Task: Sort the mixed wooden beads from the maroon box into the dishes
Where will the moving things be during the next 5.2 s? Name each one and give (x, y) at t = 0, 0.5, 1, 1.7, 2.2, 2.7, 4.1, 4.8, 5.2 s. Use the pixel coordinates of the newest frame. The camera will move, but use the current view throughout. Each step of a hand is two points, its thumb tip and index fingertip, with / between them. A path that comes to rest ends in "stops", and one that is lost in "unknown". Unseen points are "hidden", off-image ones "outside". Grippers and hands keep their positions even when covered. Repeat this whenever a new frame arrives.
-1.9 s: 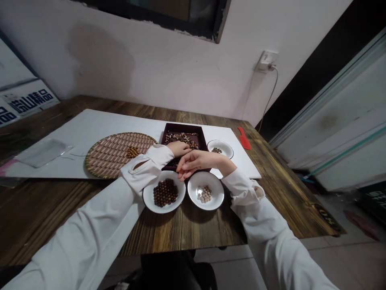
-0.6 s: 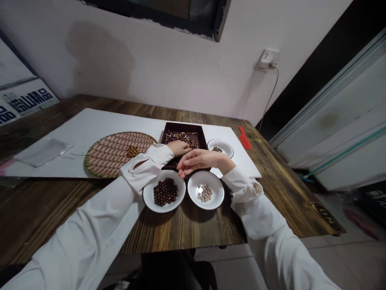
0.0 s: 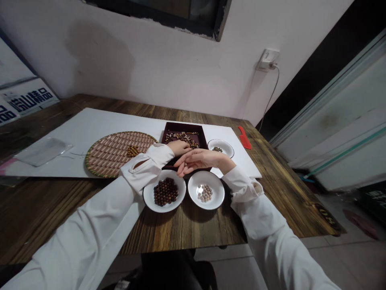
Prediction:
small bunch of dark wooden beads: (186, 167) (186, 166) (188, 166) (191, 166) (198, 164) (199, 164) (197, 164) hidden hidden
right hand: (185, 160)/(177, 167) (185, 160)/(176, 167) (186, 159)/(176, 167) (188, 161)/(181, 168) (200, 164)/(189, 165) (204, 165)/(190, 163) (201, 163)/(191, 165) (159, 190)/(160, 186) (158, 189)/(159, 187)

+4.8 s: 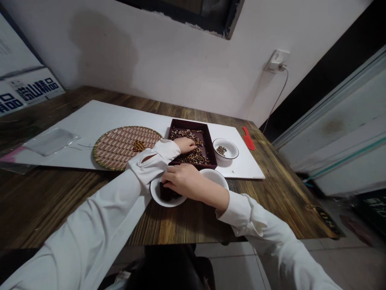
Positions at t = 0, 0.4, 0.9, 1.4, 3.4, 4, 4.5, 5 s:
left hand: (197, 147)/(192, 150) (197, 147)/(192, 150) (197, 147)/(192, 151) (197, 147)/(193, 150) (195, 148)/(195, 149) (192, 139)/(193, 138) (191, 143)/(190, 142) (198, 137)/(190, 147)
right hand: (164, 185)/(166, 182) (164, 184)/(165, 182) (164, 185)/(165, 183) (165, 186)/(166, 182) (188, 143)/(186, 144) (192, 149)/(192, 139) (190, 150)/(189, 149) (186, 151)/(184, 156)

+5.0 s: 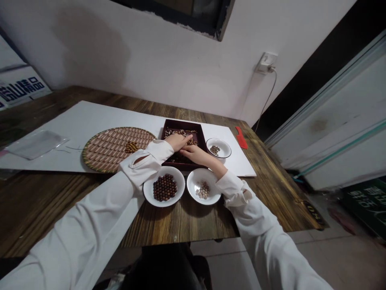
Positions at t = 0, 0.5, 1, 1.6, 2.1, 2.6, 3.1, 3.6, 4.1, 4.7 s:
left hand: (192, 137)/(184, 147) (192, 139)/(183, 149) (193, 141)/(187, 148) (186, 150)/(183, 152) (184, 150)/(184, 151) (184, 150)/(184, 152) (189, 146)/(184, 152) stops
right hand: (180, 151)/(178, 156) (178, 156)/(175, 163) (182, 148)/(176, 154) (184, 154)/(177, 152) (182, 149)/(178, 153) (180, 148)/(184, 154) (179, 157)/(182, 160) (181, 164)/(181, 164) (180, 175)/(177, 174) (178, 176)/(175, 174)

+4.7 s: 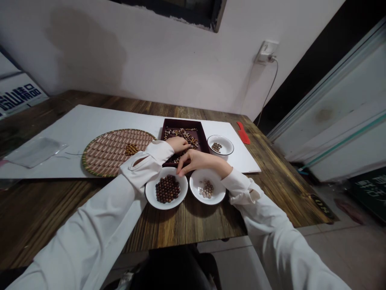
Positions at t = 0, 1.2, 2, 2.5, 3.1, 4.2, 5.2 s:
brown wooden bead: hidden hidden (189, 152) (187, 153) (192, 142) hidden hidden
right hand: (180, 177)/(177, 175) (180, 166)/(180, 172) (188, 149)/(182, 146) (193, 155)/(178, 147) (197, 147)/(187, 132) (201, 141)/(194, 128) (199, 137)/(197, 132)

